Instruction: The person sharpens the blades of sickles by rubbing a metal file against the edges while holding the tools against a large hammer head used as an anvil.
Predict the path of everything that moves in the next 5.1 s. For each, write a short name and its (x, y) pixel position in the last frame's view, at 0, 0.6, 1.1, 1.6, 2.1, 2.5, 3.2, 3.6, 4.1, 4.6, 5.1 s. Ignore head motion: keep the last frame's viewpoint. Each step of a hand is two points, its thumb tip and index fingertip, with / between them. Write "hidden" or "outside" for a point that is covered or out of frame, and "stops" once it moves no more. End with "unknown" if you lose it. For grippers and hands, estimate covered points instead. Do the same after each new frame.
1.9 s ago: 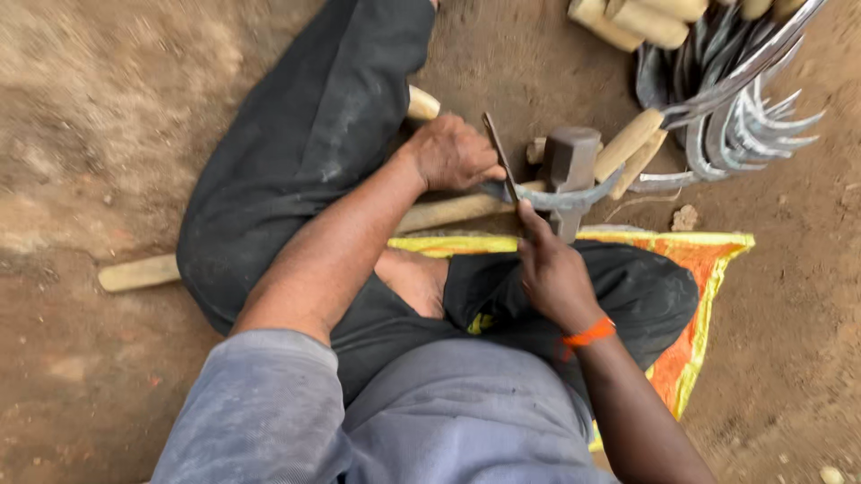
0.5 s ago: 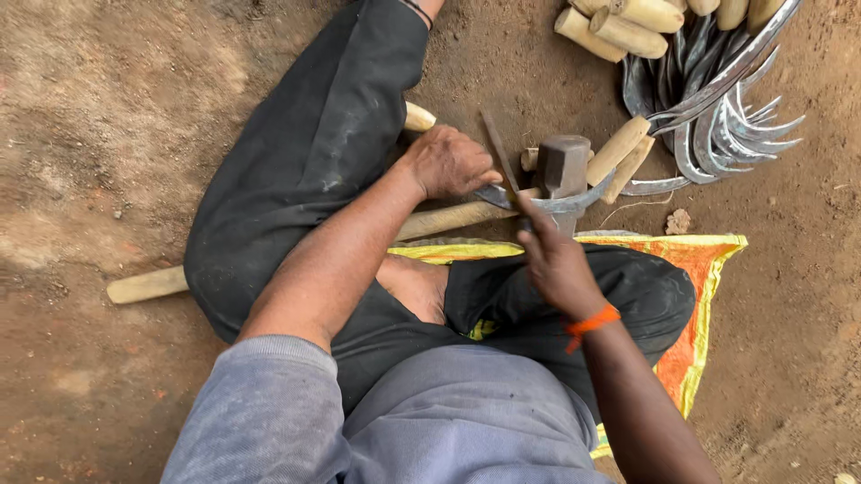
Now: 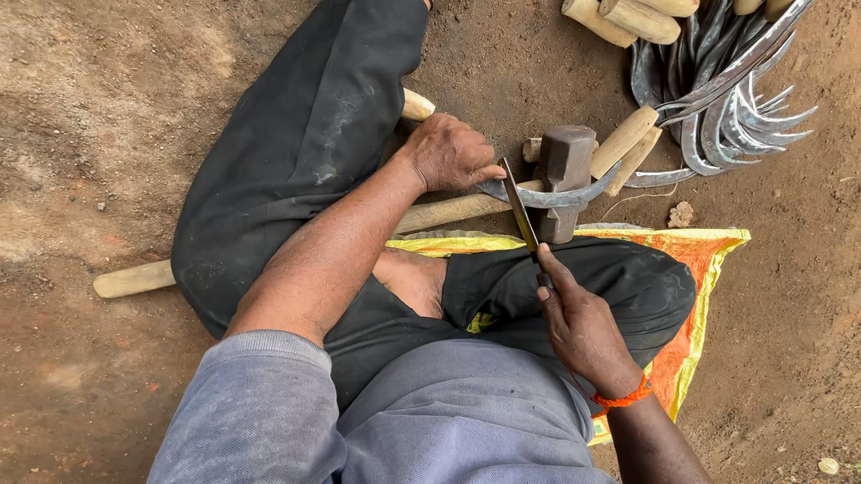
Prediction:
metal file with wooden handle: (529, 234) (506, 186) (537, 218) (533, 219) (534, 221) (536, 230) (512, 188) (516, 204) (530, 220) (512, 183) (507, 164)
right hand: (543, 290)/(548, 245) (529, 249)/(537, 202) (556, 283)/(562, 231) (541, 272)/(545, 223) (536, 270)/(540, 223) (536, 274)/(538, 226) (525, 251)/(531, 204) (530, 260)/(535, 214) (533, 267)/(535, 220) (524, 254)/(530, 210) (521, 244)/(527, 199)

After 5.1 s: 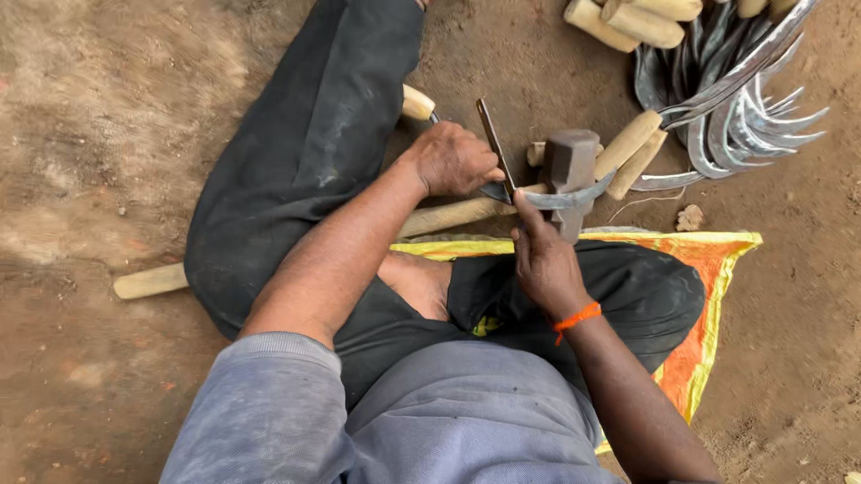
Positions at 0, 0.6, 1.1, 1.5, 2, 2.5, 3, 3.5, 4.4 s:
metal file with wooden handle: (504, 171) (526, 235) (509, 186) (542, 227) (518, 196) (538, 235) (539, 229) (515, 184) (511, 171)
right hand: (520, 250)/(525, 205) (528, 271)/(532, 230) (522, 252)/(526, 209) (563, 270)/(565, 223) (541, 260)/(542, 214) (547, 276)/(547, 229) (544, 273)/(544, 228) (537, 256)/(538, 212) (533, 252)/(537, 210)

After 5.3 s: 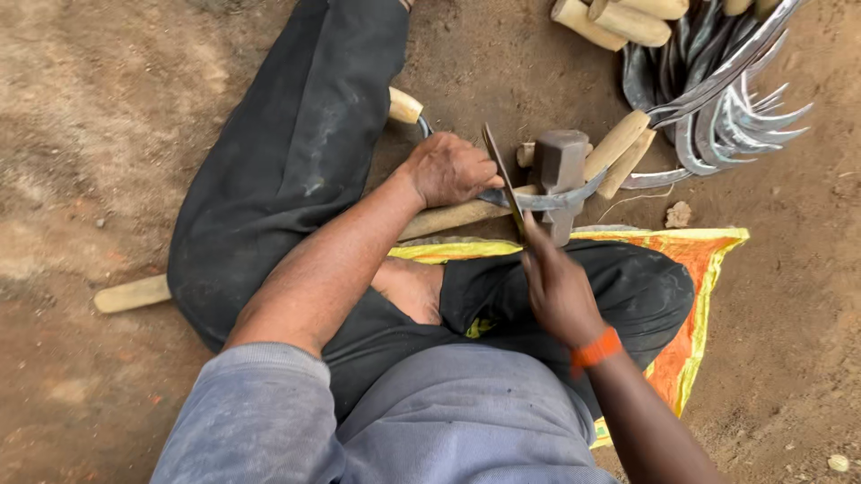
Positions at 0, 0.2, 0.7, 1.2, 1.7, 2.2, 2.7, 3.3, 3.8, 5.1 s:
metal file with wooden handle: (511, 196) (516, 203) (532, 242) (503, 191) (535, 240) (528, 240) (520, 223) (504, 194) (520, 232) (524, 235)
right hand: (527, 263)/(531, 218) (529, 260)/(529, 217) (557, 302)/(558, 261) (527, 250)/(531, 205) (561, 299)/(563, 254) (545, 291)/(546, 246) (532, 274)/(533, 230) (524, 261)/(528, 217) (525, 272)/(529, 225) (524, 275)/(527, 231)

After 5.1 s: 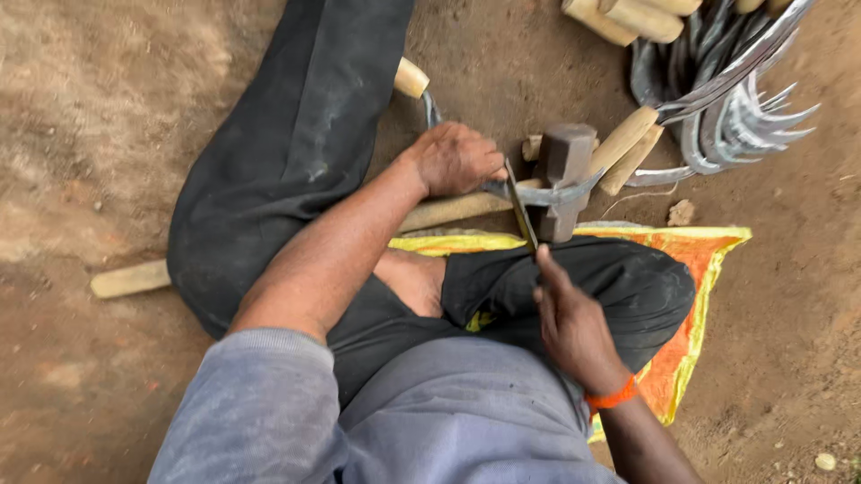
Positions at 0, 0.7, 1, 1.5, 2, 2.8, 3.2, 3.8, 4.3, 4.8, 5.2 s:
curved sickle with wooden handle: (491, 187) (431, 149) stops
metal file with wooden handle: (529, 231) (456, 158) (360, 123) (354, 162) (368, 167) (371, 153) (383, 161) (416, 203) stops
bundle of flat yellow and black file packets: hidden (640, 316) (640, 316) (573, 315) (562, 313) (561, 307) (568, 303) (682, 338) (635, 339) (575, 281) (240, 349)
left hand: (499, 177)/(480, 169) (471, 205)/(471, 186) (377, 173)/(372, 144) (361, 189)/(344, 156) (377, 206)/(351, 154) (373, 195)/(339, 144) (378, 189)/(349, 140) (633, 314)/(635, 263) (674, 348)/(668, 321) (605, 284)/(594, 234) (230, 277)/(239, 237)
right hand: (529, 274)/(533, 229) (742, 300)/(810, 274) (611, 320)/(678, 302) (539, 317)/(570, 302) (544, 308)/(562, 301) (552, 288)/(567, 290) (569, 293)/(578, 298) (651, 343)/(653, 331) (567, 332)/(587, 316) (535, 302)/(559, 278) (419, 355)/(404, 296)

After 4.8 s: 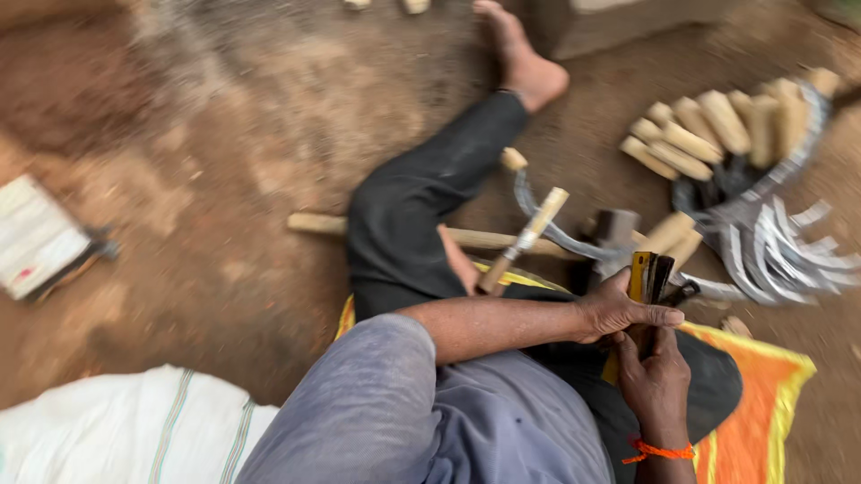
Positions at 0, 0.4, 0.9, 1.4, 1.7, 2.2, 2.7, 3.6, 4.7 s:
curved sickle with wooden handle: (546, 230) (546, 230) (546, 230) (546, 230) (546, 230) (546, 230) (541, 213) (566, 234) (568, 245)
metal file with wooden handle: (523, 242) (523, 242) (523, 242) (523, 242) (521, 230) (534, 232) (649, 259) (605, 243) (568, 197)
bundle of flat yellow and black file packets: (640, 302) (395, 235) (301, 320) (291, 346) (254, 363) (255, 342) stops
left hand: (670, 315)/(665, 285) (403, 203)/(414, 192) (324, 311)/(302, 304) (302, 323)/(277, 327) (260, 342)/(232, 355) (259, 297)/(230, 305) (532, 203)/(523, 182) (581, 223)/(564, 217) (582, 231)/(563, 227)
right hand: (602, 323)/(628, 314) (494, 314)/(498, 256) (562, 283)/(583, 261) (549, 250)/(566, 243) (540, 248)/(541, 256) (547, 245)/(546, 252) (681, 319)/(678, 296) (619, 322)/(643, 280) (595, 273)/(603, 231)

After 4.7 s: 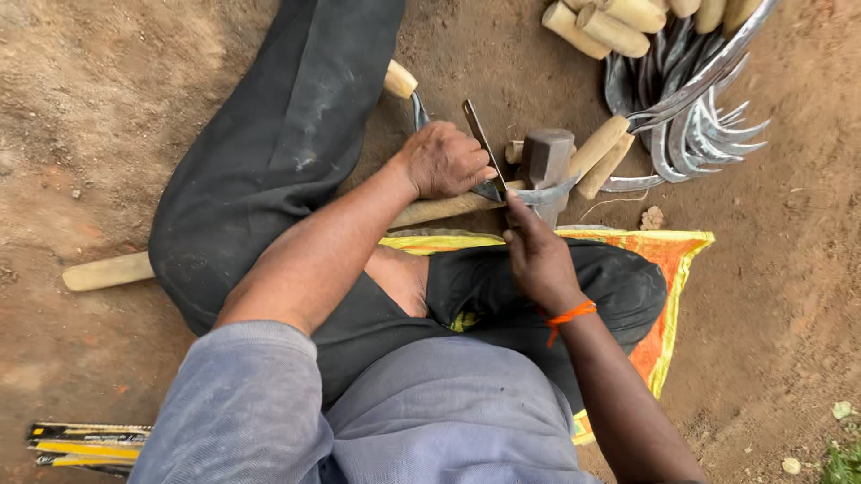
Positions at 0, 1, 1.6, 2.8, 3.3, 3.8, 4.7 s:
curved sickle with wooden handle: (476, 187) (473, 180) (474, 176) (468, 183) (452, 166) (444, 147) (441, 142)
metal file with wooden handle: (495, 171) (519, 228) (503, 192) (497, 193) (538, 237) (536, 227) (507, 189)
right hand: (518, 236)/(528, 189) (536, 284)/(541, 241) (513, 257)/(517, 210) (511, 230)/(527, 186) (533, 295)/(566, 241) (548, 280)/(557, 235) (521, 250)/(526, 205)

